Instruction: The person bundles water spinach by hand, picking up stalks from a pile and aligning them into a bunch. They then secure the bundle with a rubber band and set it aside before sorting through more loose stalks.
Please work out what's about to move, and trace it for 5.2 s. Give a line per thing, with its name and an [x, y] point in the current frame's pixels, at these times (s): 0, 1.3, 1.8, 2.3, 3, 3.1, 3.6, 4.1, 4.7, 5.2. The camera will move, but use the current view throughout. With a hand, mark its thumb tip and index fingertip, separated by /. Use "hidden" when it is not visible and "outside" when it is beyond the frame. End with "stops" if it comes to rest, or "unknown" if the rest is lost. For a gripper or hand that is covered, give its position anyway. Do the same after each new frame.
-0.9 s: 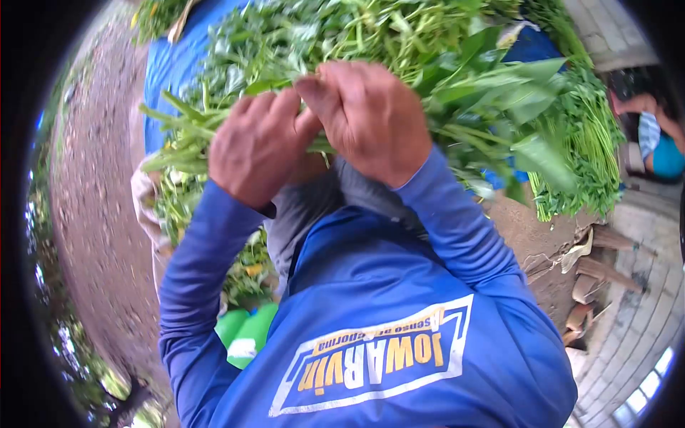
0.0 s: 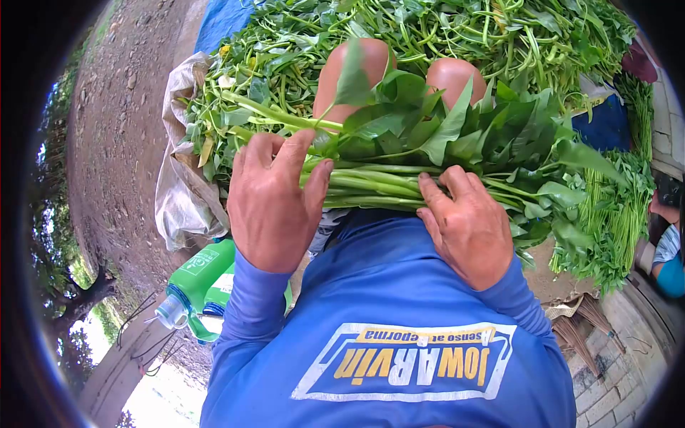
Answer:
bunch of water spinach stalks: [412, 171] [415, 165] [433, 170] [447, 177] [459, 181] [461, 180] [469, 176] [475, 172] [471, 178] [466, 180]
left hand: [317, 166]/[303, 147] [347, 146]/[321, 94] [357, 181]/[354, 135] [394, 147]/[376, 140] [224, 88]/[236, 47] [238, 76]/[252, 49] [415, 127]/[399, 115] [462, 151]/[443, 136] [451, 123]/[447, 158] [460, 164]/[447, 162]
right hand: [430, 214]/[430, 180] [434, 219]/[431, 188] [392, 170]/[383, 132] [417, 180]/[408, 134] [421, 203]/[438, 188] [419, 200]/[435, 183] [430, 207]/[449, 184] [432, 219]/[449, 185] [466, 172]/[470, 145] [463, 238]/[471, 193]

